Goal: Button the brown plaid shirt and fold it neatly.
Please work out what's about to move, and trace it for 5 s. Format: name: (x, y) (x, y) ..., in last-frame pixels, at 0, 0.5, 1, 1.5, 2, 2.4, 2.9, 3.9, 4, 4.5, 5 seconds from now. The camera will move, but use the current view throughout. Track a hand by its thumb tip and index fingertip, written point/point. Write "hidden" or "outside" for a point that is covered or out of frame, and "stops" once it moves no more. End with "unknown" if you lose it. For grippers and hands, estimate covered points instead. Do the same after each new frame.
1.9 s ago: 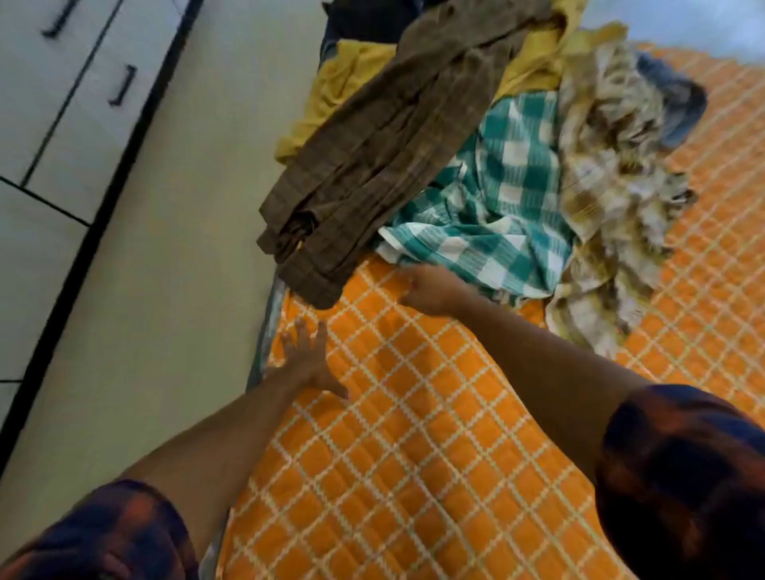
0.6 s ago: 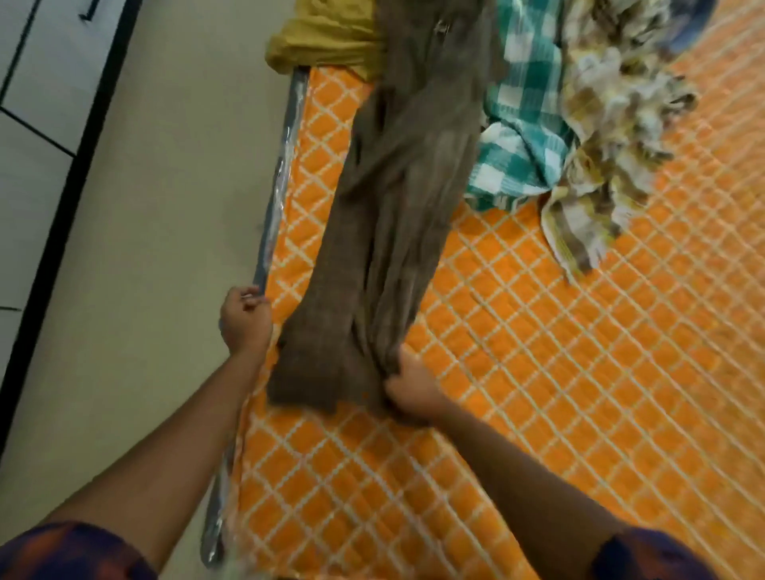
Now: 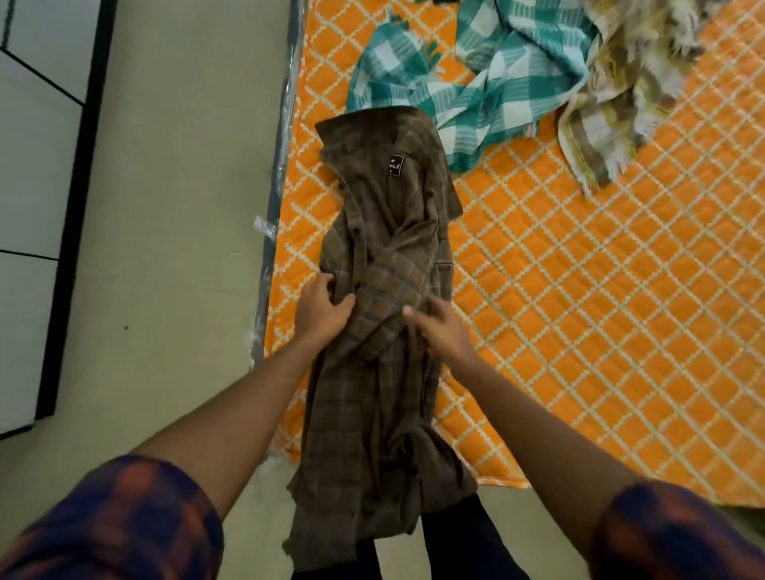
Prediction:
brown plaid shirt: (380, 323) (387, 296) (406, 343) (407, 383) (382, 418) outside outside outside outside outside outside
left hand: (354, 292)/(336, 280) (364, 190)/(360, 200) (273, 282)/(282, 282) (361, 346)/(315, 321) (235, 354)/(233, 356) outside outside outside outside outside outside
right hand: (401, 309)/(420, 305) (438, 207)/(429, 214) (514, 242)/(509, 240) (493, 359)/(491, 354) (460, 321)/(453, 315) outside/(243, 571) outside outside outside outside outside

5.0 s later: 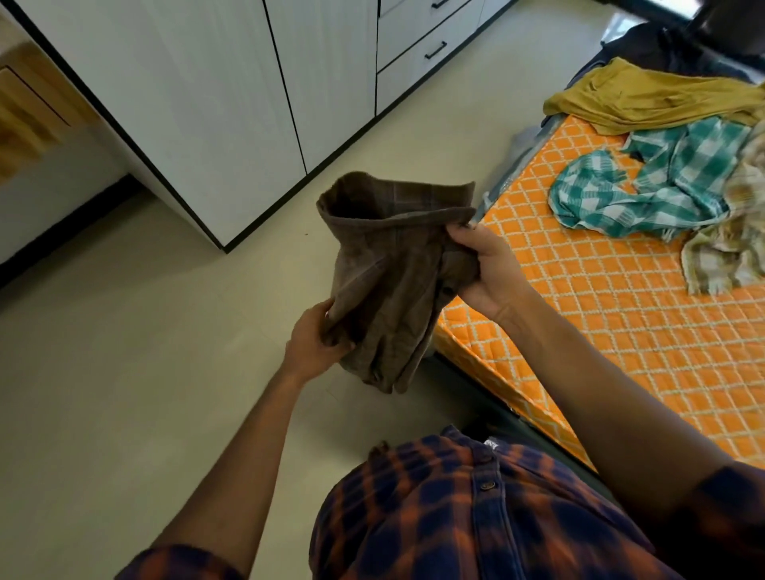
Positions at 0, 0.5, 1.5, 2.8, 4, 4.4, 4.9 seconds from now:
brown plaid shirt: (388, 281) (377, 293) (568, 356) (586, 237) (586, 237) (607, 259) (598, 271)
left hand: (359, 339)/(339, 306) (257, 291)/(267, 286) (474, 253)/(471, 268) (610, 323)/(586, 299) (562, 278)/(566, 262) (609, 306)/(602, 298) (604, 351)/(604, 326)
right hand: (442, 230)/(425, 223) (506, 228)/(492, 233) outside (618, 293)/(625, 293) (702, 318)/(701, 316) outside (649, 311)/(648, 311)

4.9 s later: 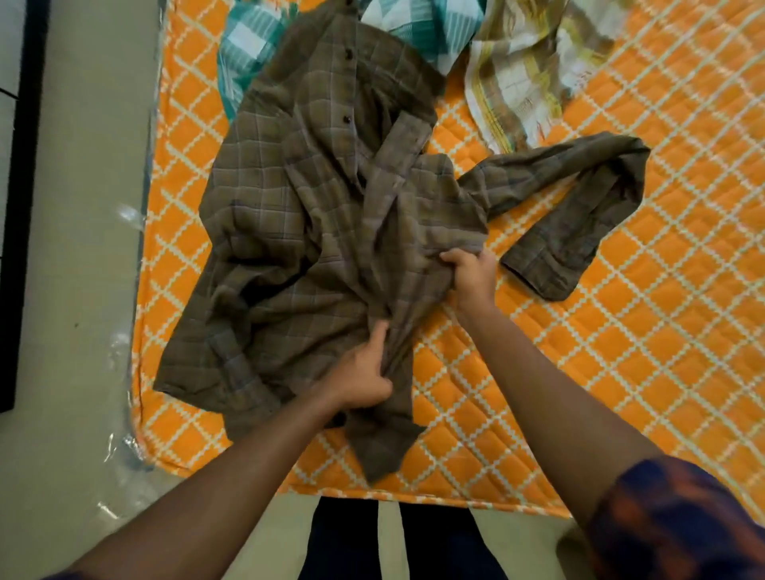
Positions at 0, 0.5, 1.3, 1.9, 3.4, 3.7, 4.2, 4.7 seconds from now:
brown plaid shirt: (335, 245) (358, 252) (325, 245) (328, 251) (332, 286) (317, 285) (287, 303) (253, 291)
left hand: (388, 385)/(387, 323) (382, 241)/(373, 231) (245, 162)/(226, 137) (248, 380)/(242, 377) (295, 381)/(290, 378) (221, 402)/(221, 412) (196, 403)/(167, 413) (77, 431)/(85, 427)
right hand: (439, 258)/(444, 250) (424, 181)/(444, 171) (315, 153)/(322, 114) (381, 368)/(402, 332) (301, 171)/(315, 177) (335, 152)/(332, 157) (254, 233)/(232, 205) (137, 192)/(139, 186)

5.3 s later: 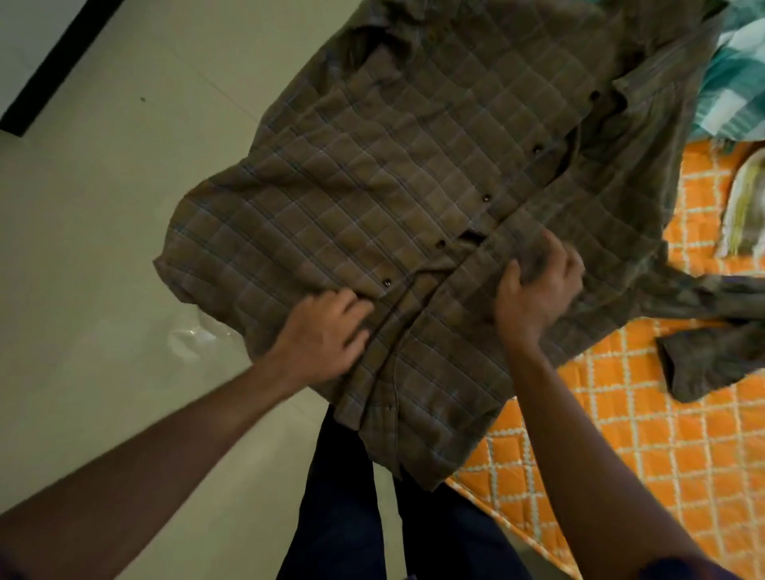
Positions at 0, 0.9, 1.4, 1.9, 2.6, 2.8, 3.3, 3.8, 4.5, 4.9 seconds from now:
brown plaid shirt: (460, 209) (476, 228) (503, 241) (502, 260) (507, 256) (504, 245) (539, 204) (527, 193) (541, 187) (533, 197)
left hand: (366, 332)/(362, 305) (387, 333)/(387, 327) (446, 383)/(449, 380) (420, 376)/(438, 393) (547, 204)/(560, 164) (585, 153)/(601, 94) (653, 106)/(679, 25) (629, 80)/(645, 23) (558, 192)/(554, 157) (526, 277)/(512, 226)
right hand: (516, 264)/(543, 241) (723, 284)/(707, 294) (697, 297)/(675, 305) (526, 452)/(535, 471) (594, 188)/(634, 164) (589, 151)/(650, 116) (762, 31)/(715, 71) (688, 5)/(681, 28) (580, 254)/(605, 233) (582, 366)/(611, 357)

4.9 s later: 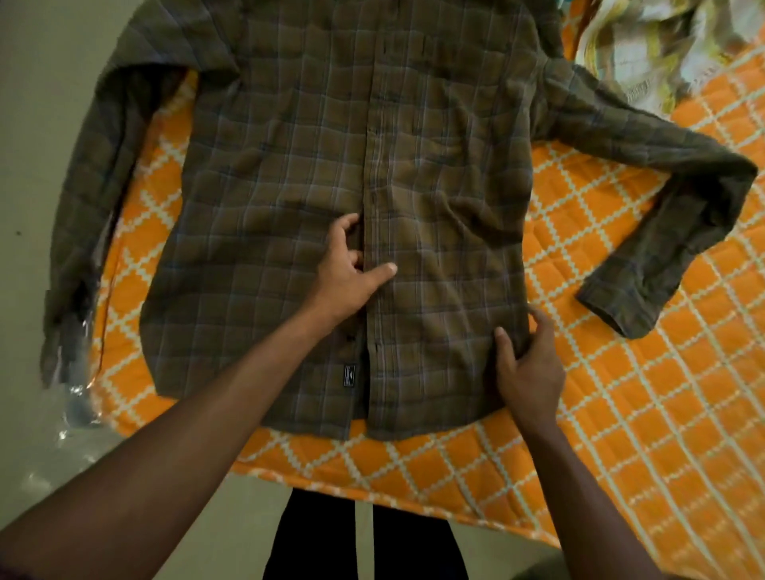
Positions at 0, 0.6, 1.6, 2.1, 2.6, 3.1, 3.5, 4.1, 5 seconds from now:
brown plaid shirt: (365, 179) (364, 219) (363, 230) (364, 225) (360, 223) (360, 223) (361, 228) (360, 228) (367, 207)
left hand: (392, 266)/(359, 217) (383, 353)/(350, 298) (348, 341)/(348, 327) (352, 340)/(355, 334) (348, 342)/(353, 336) (349, 338)/(348, 335) (342, 335)/(345, 339) (346, 352)/(346, 352) (362, 288)/(363, 274)
right hand: (501, 329)/(529, 306) (485, 385)/(502, 341) (376, 339)/(378, 348) (362, 347)/(359, 351) (369, 346)/(360, 346) (352, 345)/(351, 352) (347, 349)/(352, 356) (352, 366)/(361, 373) (381, 287)/(381, 301)

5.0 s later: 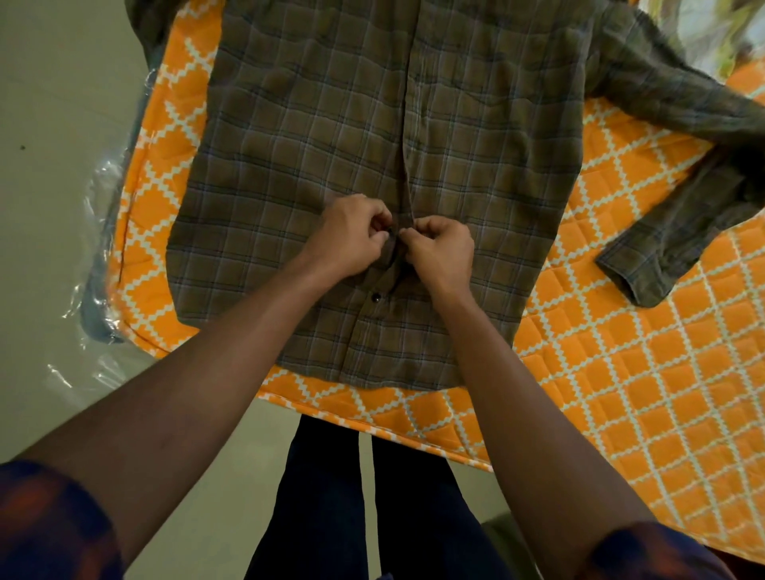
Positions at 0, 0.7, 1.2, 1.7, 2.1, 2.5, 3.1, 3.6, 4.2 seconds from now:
brown plaid shirt: (400, 143) (401, 141) (397, 140) (396, 140) (395, 143) (396, 145) (396, 138) (406, 127) (404, 125)
left hand: (385, 230)/(388, 216) (389, 222)/(390, 221) (387, 220)/(389, 220) (387, 215)/(388, 219) (382, 213)/(385, 216) (378, 219)/(379, 222) (376, 188)/(376, 180) (398, 169)/(400, 156) (404, 155)/(403, 154)
right hand: (405, 230)/(404, 244) (400, 226)/(396, 235) (399, 235)/(396, 229) (391, 229)/(392, 233) (388, 230)/(391, 235) (386, 236)/(387, 241) (404, 183)/(412, 187) (426, 166)/(426, 168) (415, 163)/(407, 170)

